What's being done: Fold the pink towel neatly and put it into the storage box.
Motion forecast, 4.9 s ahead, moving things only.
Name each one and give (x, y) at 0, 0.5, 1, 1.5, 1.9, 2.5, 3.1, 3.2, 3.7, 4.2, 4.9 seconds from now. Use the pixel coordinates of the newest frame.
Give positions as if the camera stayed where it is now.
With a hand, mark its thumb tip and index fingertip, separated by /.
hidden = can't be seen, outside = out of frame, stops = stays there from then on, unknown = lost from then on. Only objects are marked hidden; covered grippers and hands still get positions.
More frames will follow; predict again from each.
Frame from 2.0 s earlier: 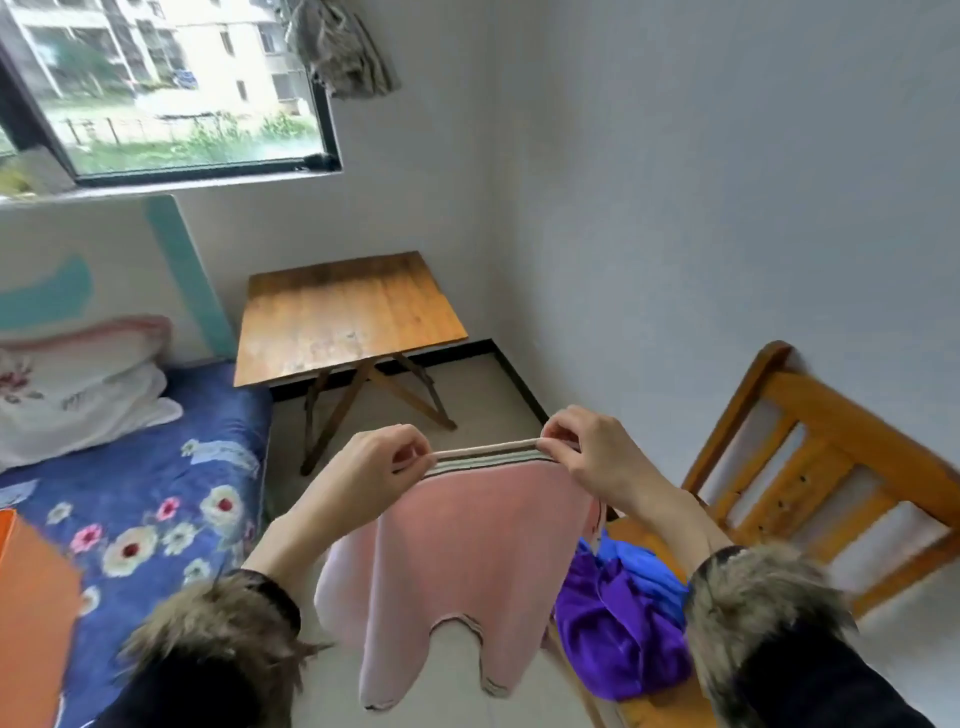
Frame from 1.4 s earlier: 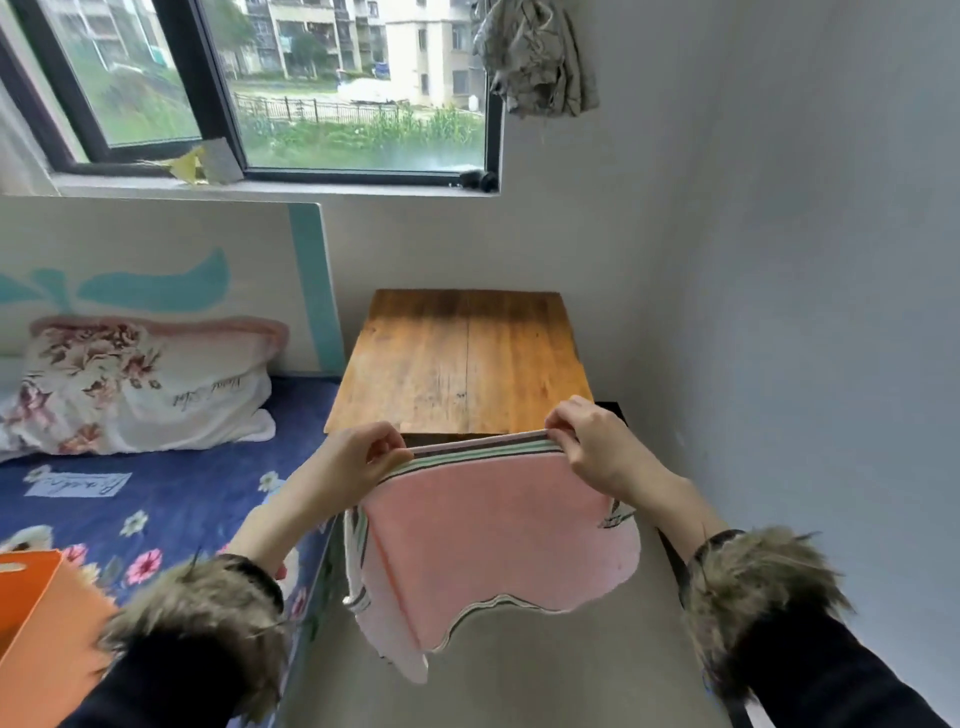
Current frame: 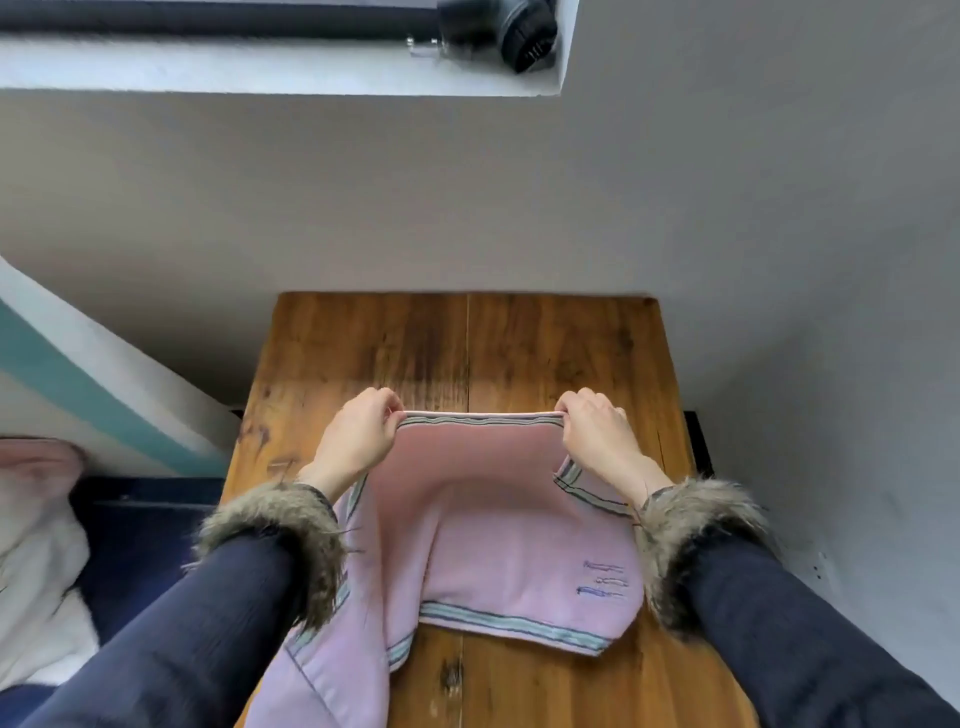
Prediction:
pink towel with striped edges: (458, 537) (485, 509) (494, 522) (485, 513) (470, 509) (476, 516) (467, 523) (462, 521) (410, 527) (413, 521) (419, 513)
left hand: (402, 409)/(396, 414) (455, 446)/(463, 426) (501, 473)/(500, 442) (525, 476)/(516, 437) (577, 549)/(563, 500) (517, 544)/(515, 501) (342, 591)/(330, 592) (324, 584)/(318, 591) (202, 444)/(207, 447) (316, 484)/(315, 446) (281, 433)/(273, 408)
right hand: (575, 411)/(559, 408) (545, 449)/(540, 449) (579, 474)/(589, 442) (593, 532)/(605, 489) (628, 550)/(631, 563) (604, 545)/(619, 508) (445, 548)/(448, 501) (444, 544)/(449, 501) (362, 495)/(375, 451) (368, 488)/(398, 446) (379, 483)/(403, 440)

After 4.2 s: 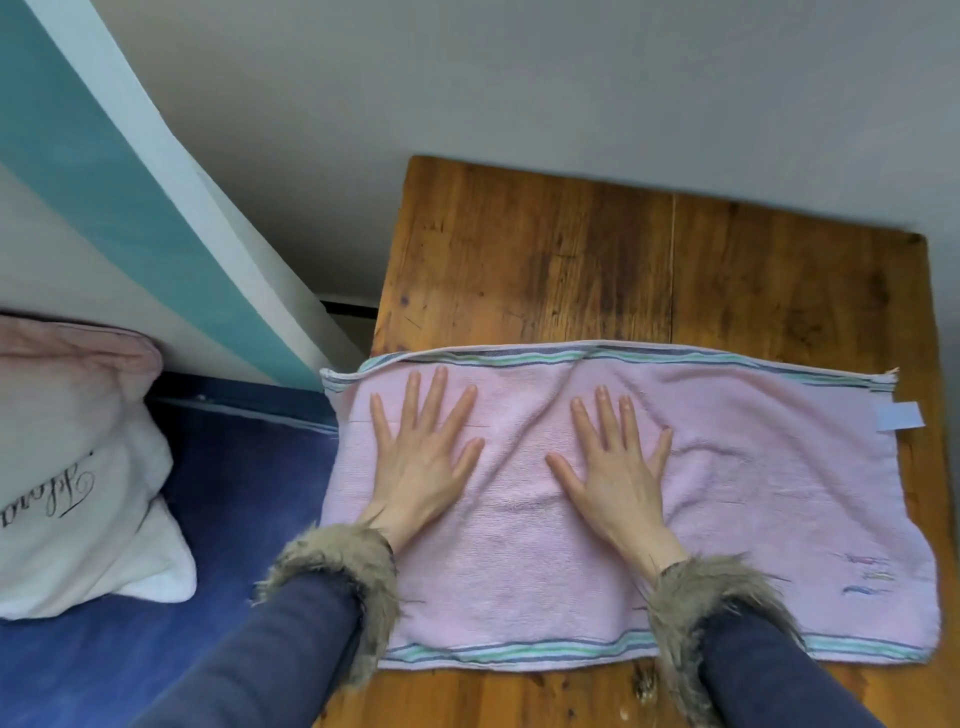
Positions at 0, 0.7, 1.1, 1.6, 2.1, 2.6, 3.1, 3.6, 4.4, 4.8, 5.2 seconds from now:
pink towel with striped edges: (615, 503) (619, 492) (613, 493) (604, 490) (646, 508) (665, 511) (715, 542) (672, 522) (735, 589) (598, 607) (505, 553)
left hand: (479, 435)/(469, 382) (425, 359)/(410, 323) (505, 423)/(499, 365) (710, 545)/(704, 485) (788, 598)/(777, 517) (818, 605)/(798, 520) (814, 561)/(818, 553) (841, 599)/(843, 614) (776, 622)/(783, 654) (447, 631)/(447, 655) (369, 616)/(371, 616)
right hand: (552, 452)/(575, 396) (564, 446)/(586, 389) (606, 476)/(622, 423) (798, 482)/(806, 433) (853, 510)/(863, 453) outside/(954, 552) (931, 576)/(898, 554) (915, 426)/(931, 427) (916, 370)/(895, 378) (587, 339)/(591, 348) (410, 347)/(426, 369)

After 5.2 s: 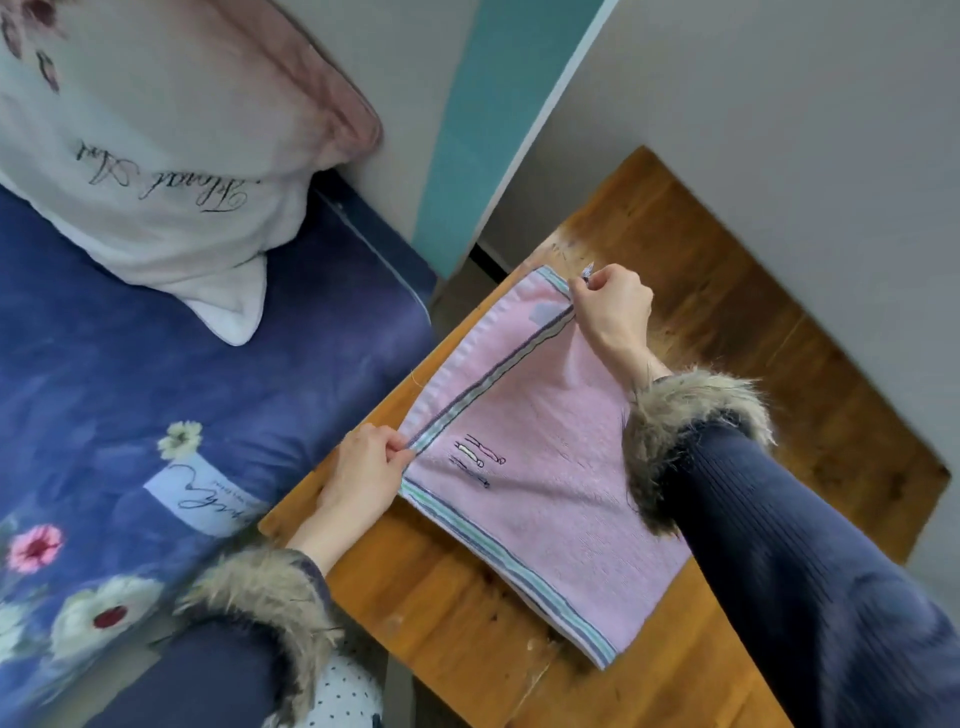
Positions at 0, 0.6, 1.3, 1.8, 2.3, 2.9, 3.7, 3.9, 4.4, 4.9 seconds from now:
pink towel with striped edges: (547, 465) (549, 454) (616, 482) (905, 618) outside outside outside outside (916, 548) outside
left hand: (409, 444)/(406, 446) (412, 429)/(409, 433) (438, 412)/(438, 418) (755, 358)/(750, 369) outside (912, 399)/(907, 416) (905, 355)/outside (921, 334)/outside (894, 249)/(881, 262) outside
right hand: (583, 275)/(584, 299) (558, 291)/(550, 293) (734, 348)/(698, 309) outside outside outside outside outside outside outside

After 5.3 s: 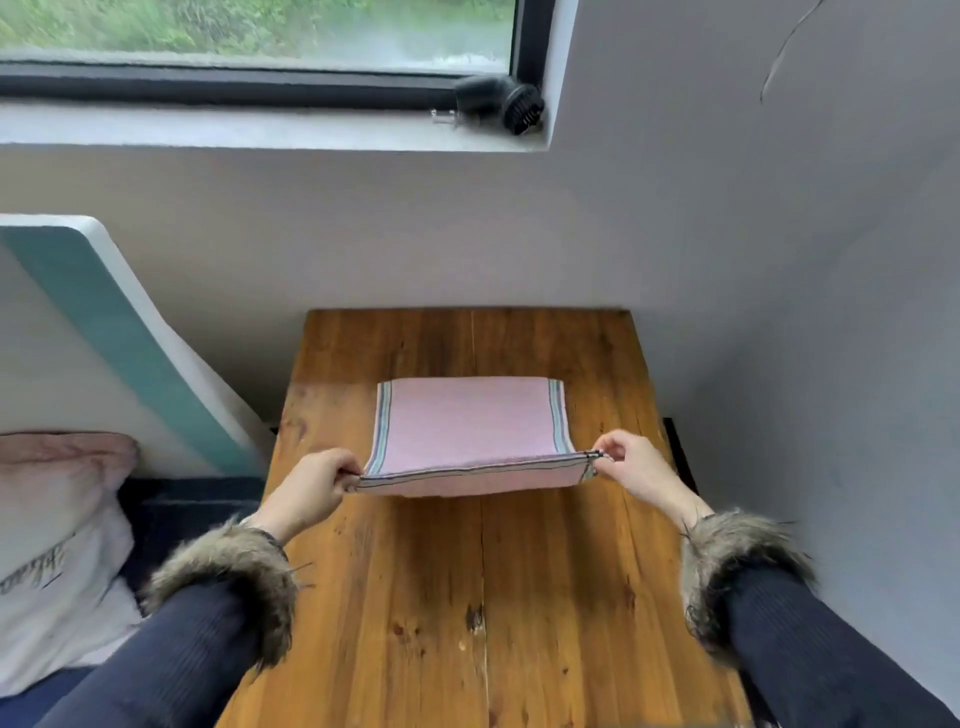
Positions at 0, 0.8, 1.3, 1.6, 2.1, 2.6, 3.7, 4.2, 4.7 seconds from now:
pink towel with striped edges: (473, 435) (473, 528) (472, 521) (470, 518) (471, 517) (470, 521) (472, 527) (472, 538) (473, 539)
left hand: (352, 472)/(359, 474) (367, 628)/(375, 630) (491, 527)/(502, 499) (537, 505)/(538, 479) (544, 518)/(547, 482) (483, 600)/(488, 562) (375, 618)/(373, 631) (351, 645)/(359, 665) (368, 668)/(360, 675)
right hand: (592, 463)/(591, 457) (578, 619)/(577, 630) (582, 482)/(578, 472) (571, 455)/(562, 474) (574, 450)/(572, 451) (560, 566)/(563, 531) (583, 635)/(589, 650) (598, 661)/(594, 677) (582, 660)/(584, 662)

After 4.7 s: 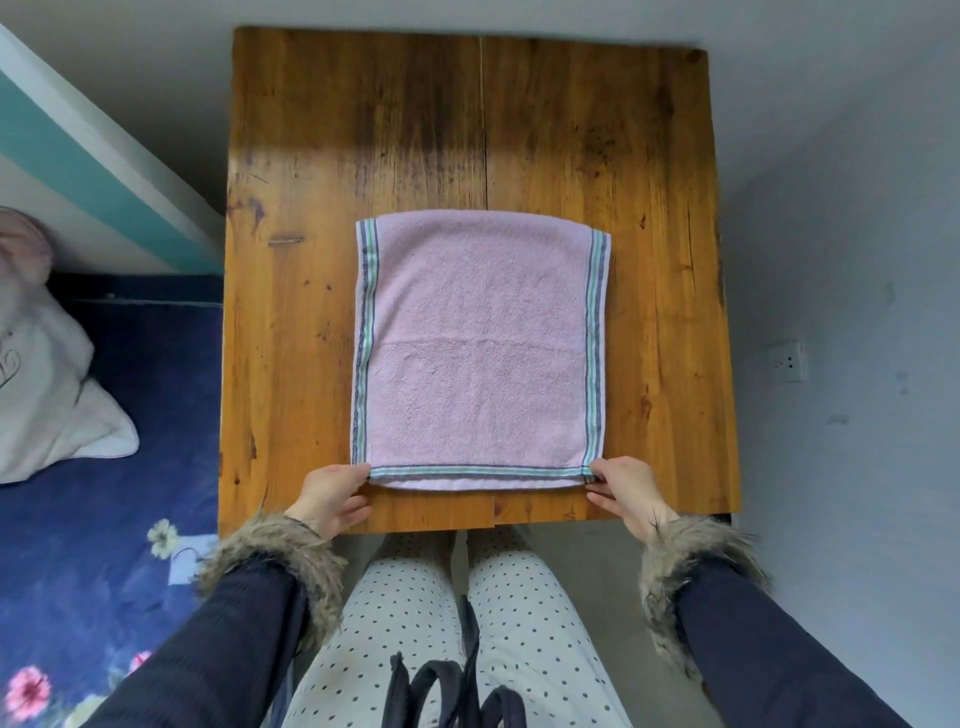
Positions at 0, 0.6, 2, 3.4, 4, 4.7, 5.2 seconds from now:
pink towel with striped edges: (480, 350) (480, 345) (533, 53) (496, 284) stops
left hand: (371, 470)/(364, 474) (362, 454)/(359, 456) outside (378, 209)/(371, 215) (384, 213)/(385, 220) (373, 263)/(373, 280) (373, 301)/(363, 303)
right hand: (591, 465)/(591, 467) (601, 456)/(602, 454) outside (621, 237)/(622, 237) (602, 232)/(602, 247) (605, 285)/(602, 304) (610, 313)/(617, 315)

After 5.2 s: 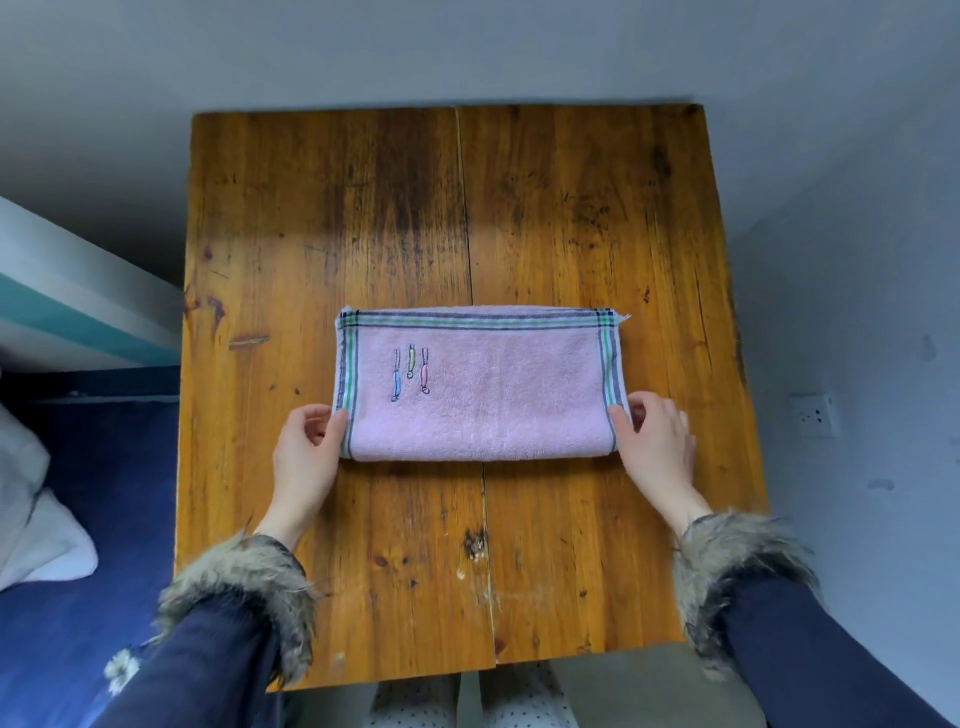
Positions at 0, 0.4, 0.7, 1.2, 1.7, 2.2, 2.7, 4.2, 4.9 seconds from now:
pink towel with striped edges: (480, 384) (483, 384) (487, 388) (486, 386) (486, 387) (508, 387) (568, 385) (556, 388) (560, 384)
left hand: (344, 410)/(335, 409) (347, 361)/(329, 364) (361, 365)/(332, 358) (361, 332)/(345, 326) (359, 355)/(353, 347) (434, 332)/(426, 334) (606, 334)/(601, 335) (555, 375)/(543, 327) (507, 369)/(483, 341)
right hand: (617, 407)/(625, 405) (469, 389)/(482, 344) (461, 386)/(478, 340) (460, 384)/(478, 340) (460, 382)/(479, 338) (516, 391)/(510, 357) (645, 409)/(623, 409) (579, 359)/(589, 319) (625, 366)/(634, 343)

